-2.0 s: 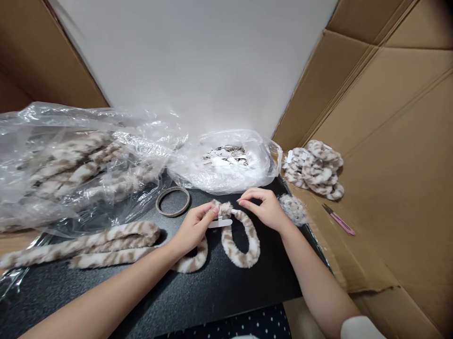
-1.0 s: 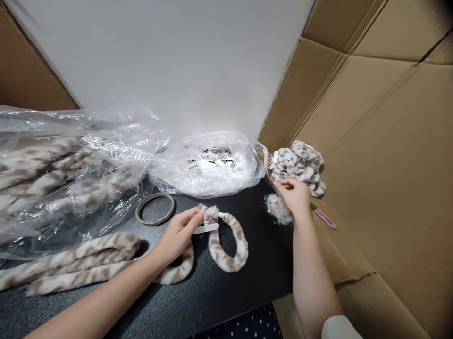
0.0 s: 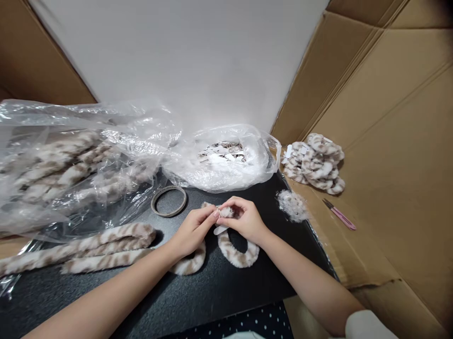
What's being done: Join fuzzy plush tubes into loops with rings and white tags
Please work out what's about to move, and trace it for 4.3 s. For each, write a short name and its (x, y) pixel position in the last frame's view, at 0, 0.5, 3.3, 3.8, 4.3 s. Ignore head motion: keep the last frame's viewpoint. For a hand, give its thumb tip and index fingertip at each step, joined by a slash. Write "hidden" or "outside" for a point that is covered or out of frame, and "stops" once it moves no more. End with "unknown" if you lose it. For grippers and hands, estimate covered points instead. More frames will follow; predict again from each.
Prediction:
spotted plush tube with tagged end: (188, 266) (189, 267) (192, 263) (189, 271) (184, 277)
left hand: (220, 213)/(217, 227) (220, 211)/(217, 225) (203, 220)/(205, 224) (224, 216)/(215, 230) (217, 215)/(214, 232)
right hand: (215, 222)/(218, 213) (219, 216)/(220, 213) (227, 210)/(228, 210) (232, 210)/(231, 213) (223, 220)/(209, 218)

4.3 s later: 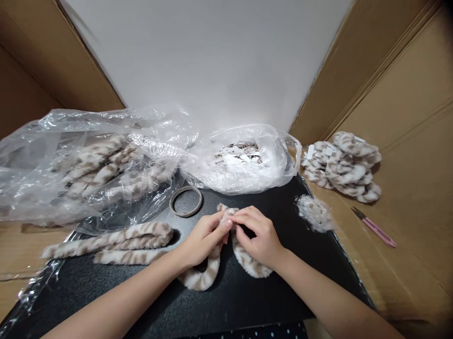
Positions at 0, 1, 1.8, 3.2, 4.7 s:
left hand: (232, 219)/(229, 236) (235, 225)/(225, 243) (234, 224)/(229, 240) (235, 228)/(227, 228) (231, 218)/(222, 221)
right hand: (239, 225)/(224, 222) (232, 229)/(228, 227) (236, 223)/(229, 219) (240, 226)/(231, 219) (303, 180)/(300, 191)

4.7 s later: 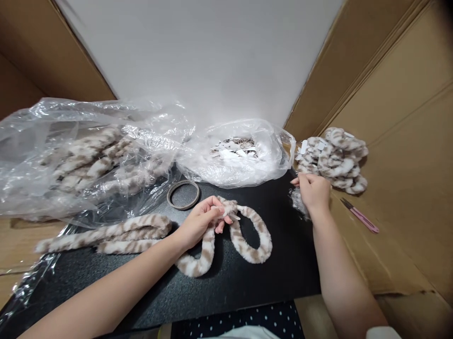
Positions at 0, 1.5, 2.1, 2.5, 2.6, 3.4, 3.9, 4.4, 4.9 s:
spotted plush tube with tagged end: (195, 267) (194, 275) (194, 270) (195, 268) (195, 268) (199, 250) (247, 207) (222, 228) (222, 231)
left hand: (229, 209)/(220, 211) (232, 211)/(227, 211) (232, 211)/(226, 213) (234, 213)/(231, 204) (233, 213)/(233, 199) unknown
right hand: (296, 173)/(294, 184) (232, 213)/(227, 205) (237, 206)/(231, 208) (237, 206)/(232, 208) (237, 206)/(233, 207) (223, 185)/(194, 211) (332, 129)/(312, 135) (231, 205)/(239, 220) (232, 207)/(237, 223)

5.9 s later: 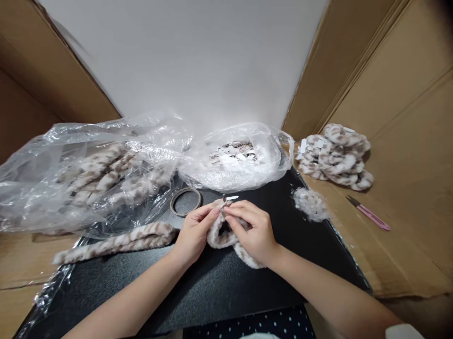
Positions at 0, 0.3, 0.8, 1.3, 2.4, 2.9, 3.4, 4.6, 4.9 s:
spotted plush tube with tagged end: (221, 241) (222, 244) (222, 249) (223, 251) (227, 253) stops
small white tag: (231, 198) (228, 200) (224, 201) (220, 203) hidden hidden (224, 205) (214, 202) (220, 207)
left hand: (222, 210)/(226, 204) (224, 211)/(221, 214) (221, 208)/(225, 211) (228, 215)/(228, 212) (231, 216)/(229, 215) (226, 211)/(220, 216) (225, 211)/(222, 213) (221, 210)/(212, 214) (228, 216)/(219, 220)
right hand: (229, 216)/(221, 212) (231, 211)/(225, 209) (230, 211)/(225, 210) (230, 214)/(230, 214) (225, 215)/(225, 217) (233, 205)/(234, 207) (230, 211)/(234, 210) (232, 206)/(231, 209) (226, 214)/(235, 222)

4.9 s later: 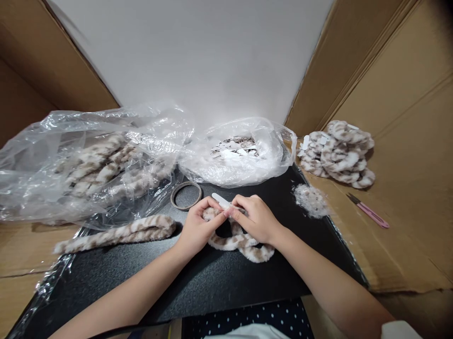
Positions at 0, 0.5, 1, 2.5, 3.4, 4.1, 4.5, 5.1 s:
spotted plush tube with tagged end: (228, 243) (230, 244) (232, 251) (231, 247) (229, 264) (225, 255) stops
left hand: (229, 210)/(219, 214) (221, 201)/(222, 209) (222, 196)/(217, 224) (216, 194)/(223, 213) (224, 204)/(216, 220) (218, 200)/(209, 218) (217, 200)/(225, 204) (222, 204)/(226, 211)
right hand: (227, 208)/(235, 217) (233, 199)/(241, 215) (234, 199)/(242, 212) (235, 197)/(241, 211) (229, 205)/(233, 206) (234, 201)/(237, 200) (231, 203)/(232, 201) (236, 201)/(232, 208)

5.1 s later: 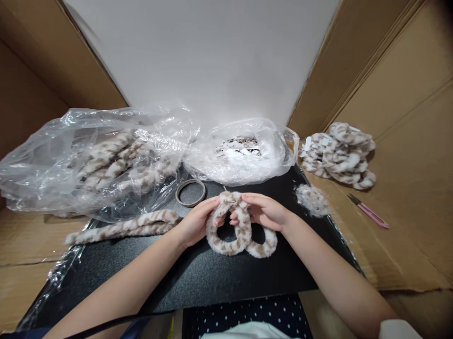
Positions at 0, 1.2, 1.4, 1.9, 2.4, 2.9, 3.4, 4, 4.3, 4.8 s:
spotted plush tube with tagged end: (229, 248) (234, 244) (234, 246) (231, 250) (195, 255) (41, 288) (24, 297) outside stops
spotted plush tube: (149, 218) (149, 218) (149, 218) (149, 218) (149, 218) (163, 217) (181, 207) (208, 199) (208, 215) (204, 234)
left hand: (226, 200)/(230, 207) (224, 198)/(227, 195) (228, 212)/(228, 195) (225, 206)/(225, 202) (180, 217)/(181, 214) outside outside (168, 243)/(174, 235) (184, 183)/(191, 190) (205, 187)/(214, 191)
right hand: (239, 198)/(236, 205) (238, 198)/(241, 200) (238, 197)/(244, 200) (241, 193)/(235, 193) (238, 194)/(232, 187) (162, 232)/(162, 219) (190, 212)/(190, 216) (190, 202)/(200, 210) (201, 214)/(204, 212) (236, 157)/(238, 153)

